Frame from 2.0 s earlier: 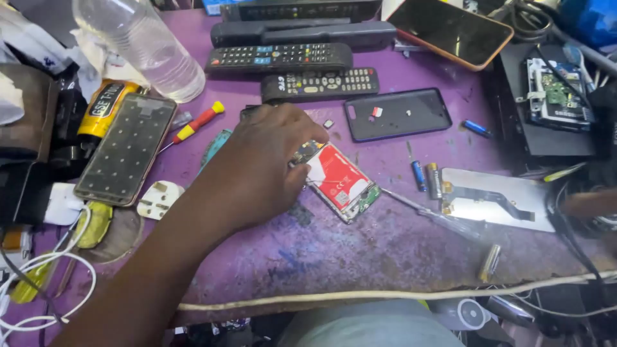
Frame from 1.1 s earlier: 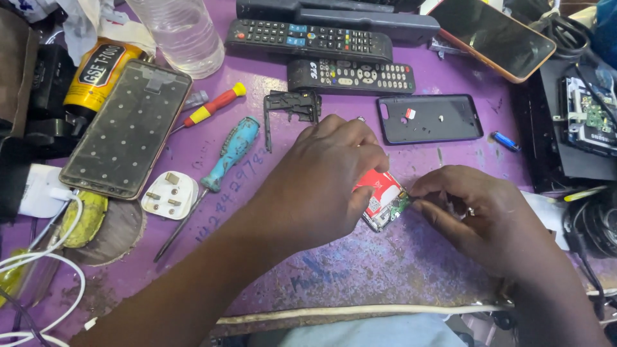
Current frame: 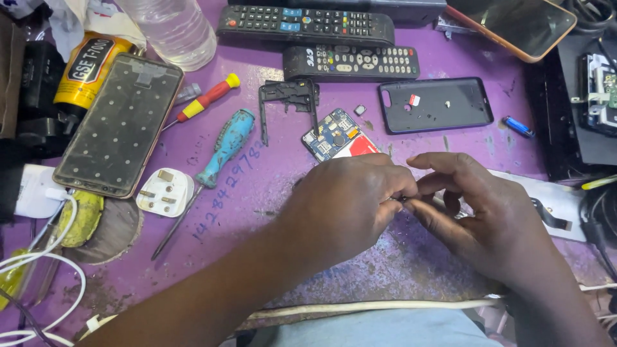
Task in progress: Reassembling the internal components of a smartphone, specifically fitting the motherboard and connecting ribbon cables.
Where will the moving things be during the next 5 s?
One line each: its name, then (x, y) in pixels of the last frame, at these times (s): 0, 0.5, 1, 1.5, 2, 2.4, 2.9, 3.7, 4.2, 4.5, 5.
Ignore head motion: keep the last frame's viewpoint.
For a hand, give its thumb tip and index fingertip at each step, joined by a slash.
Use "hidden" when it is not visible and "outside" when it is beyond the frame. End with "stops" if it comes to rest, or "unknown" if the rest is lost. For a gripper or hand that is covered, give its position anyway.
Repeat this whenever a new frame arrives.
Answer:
small green circuit board: hidden (403, 200) (406, 197) (405, 197) (408, 193) (401, 204) (399, 202) (391, 206) (399, 203) stops
left hand: (392, 208)/(406, 197) (369, 204)/(387, 205) (371, 211)/(380, 213) (372, 211)/(381, 212) (377, 207)/(383, 209) (377, 202)/(382, 202) (379, 199)/(381, 198) (373, 204)/(376, 206) stops
right hand: (413, 207)/(418, 164) (420, 211)/(419, 193) (423, 212)/(417, 206) (418, 214)/(408, 206) (414, 219)/(400, 206) (406, 220)/(395, 205) (395, 214)/(399, 196) (395, 205)/(397, 203) (422, 205)/(409, 197) (411, 208)/(402, 195) (423, 202)/(399, 197)

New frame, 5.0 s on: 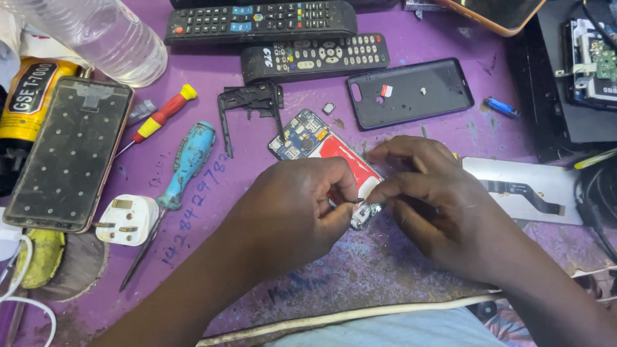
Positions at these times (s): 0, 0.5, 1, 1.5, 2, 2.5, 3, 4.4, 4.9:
left hand: (338, 211)/(341, 215) (340, 214)/(344, 214) (345, 215)/(345, 217) (359, 222)/(368, 209) (357, 216)/(372, 205) (344, 222)/(340, 226) (353, 212)/(341, 222) (359, 224)/(357, 215) (358, 222)/(353, 219)
right hand: (394, 204)/(366, 202) (367, 222)/(355, 204) (371, 221)/(368, 213) (377, 223)/(372, 207) (380, 222)/(374, 203) (379, 224)/(375, 204) (380, 224)/(375, 204) (374, 222)/(373, 202) (376, 219)/(376, 203)

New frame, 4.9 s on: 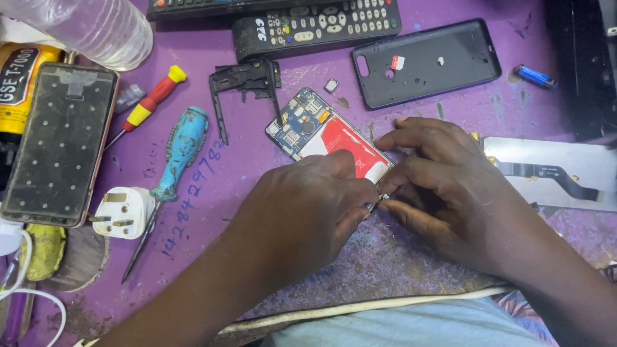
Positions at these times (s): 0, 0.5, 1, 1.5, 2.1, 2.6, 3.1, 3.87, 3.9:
small green circuit board: (382, 198) (382, 198) (379, 195) (376, 198) (377, 195) (386, 189) (387, 180) stops
left hand: (364, 212)/(358, 209) (363, 207)/(344, 215) (361, 214)/(360, 200) (361, 217)/(350, 205) (369, 212)/(347, 206) (360, 206)/(349, 209) (360, 205)/(348, 208) (352, 206)/(363, 203) (353, 206)/(364, 203)
right hand: (384, 209)/(384, 191) (388, 212)/(382, 191) (385, 208)/(384, 195) (379, 204)/(379, 191) (379, 203)/(379, 194) (396, 206)/(390, 183) (384, 208)/(381, 197) (416, 191)/(414, 171) (419, 190)/(417, 173)

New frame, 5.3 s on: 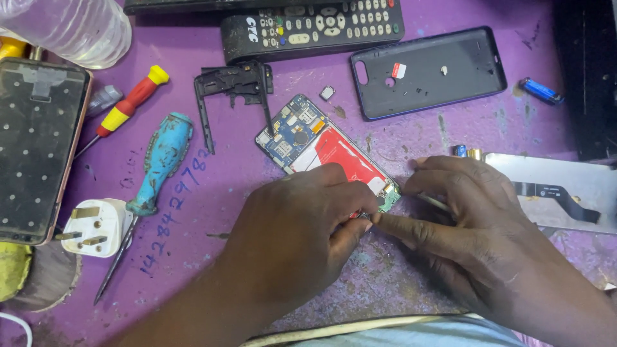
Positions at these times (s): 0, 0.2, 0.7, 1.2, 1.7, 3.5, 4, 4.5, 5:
black U-shaped plastic phone frame: (232, 81) (232, 81) (232, 81) (232, 81) (232, 81) (227, 79) (245, 79) (257, 75) (287, 120)
black plastic motherboard cover: hidden hidden hidden hidden hidden (237, 88) (280, 85) (268, 90) (274, 90)
left hand: (360, 223)/(367, 220) (357, 230)/(366, 221) (346, 235)/(371, 222) (360, 239)/(355, 230) (361, 234)/(347, 232) (193, 103)/(192, 64) (212, 102)/(211, 53) (225, 104)/(242, 70) (242, 144)/(278, 104)
right hand: (425, 244)/(377, 221) (421, 248)/(378, 225) (422, 243)/(377, 222) (415, 246)/(375, 222) (418, 246)/(380, 224) (527, 213)/(496, 185) (435, 282)/(396, 250) (461, 183)/(432, 149) (383, 230)/(367, 217)

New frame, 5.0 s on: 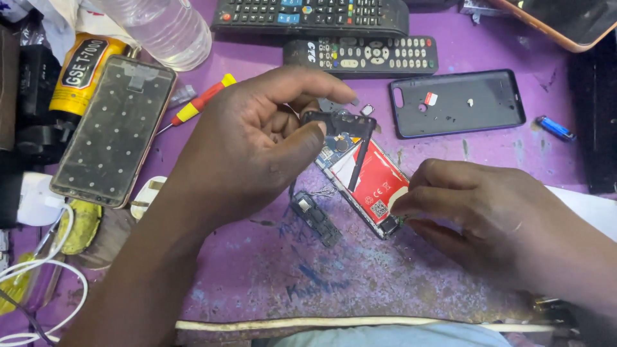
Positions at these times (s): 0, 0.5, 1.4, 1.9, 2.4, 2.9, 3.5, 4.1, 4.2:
black U-shaped plastic phone frame: (339, 125) (409, 162) (488, 100) (485, 101) (486, 99) (476, 107) (467, 136) (457, 169) (458, 174)
left hand: (317, 135)/(351, 107) (400, 182)/(414, 146) (377, 238)/(389, 223) (376, 241)/(396, 222) (382, 235)/(393, 225) (384, 227)/(393, 226) (388, 219)/(393, 219) (389, 219)/(387, 219) (389, 219)/(386, 220)
right hand: (412, 227)/(399, 215) (432, 185)/(414, 150) (507, 114)/(502, 87) (504, 119)/(495, 91) (502, 117)/(494, 89) (487, 123)/(488, 99) (484, 135)/(478, 127) (483, 152)/(463, 155) (483, 154)/(462, 162)

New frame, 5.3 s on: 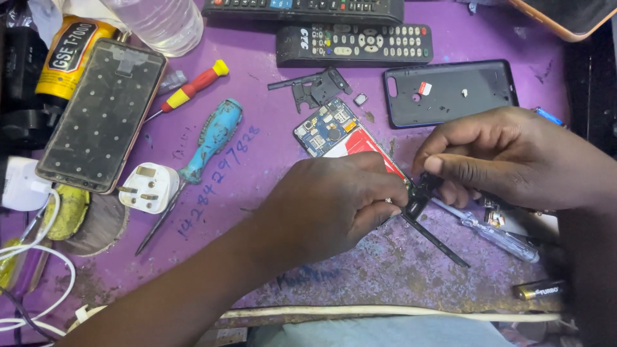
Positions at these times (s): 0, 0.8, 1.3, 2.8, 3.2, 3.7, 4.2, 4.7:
black U-shaped plastic phone frame: (424, 188) (417, 184) (418, 184) (403, 145) (334, 280) (352, 291) (366, 300) (378, 308)
left hand: (395, 209)/(399, 207) (401, 212)/(390, 215) (400, 210)/(392, 215) (388, 183)/(353, 200) (337, 275)/(309, 271) (363, 266)/(391, 225) (366, 263)/(377, 242) (390, 236)/(391, 246)
right hand: (431, 167)/(422, 187) (426, 174)/(418, 171) (430, 173)/(415, 165) (493, 166)/(464, 112) (413, 224)/(403, 204) (408, 219)/(404, 205) (411, 223)/(407, 208) (405, 240)/(402, 224)

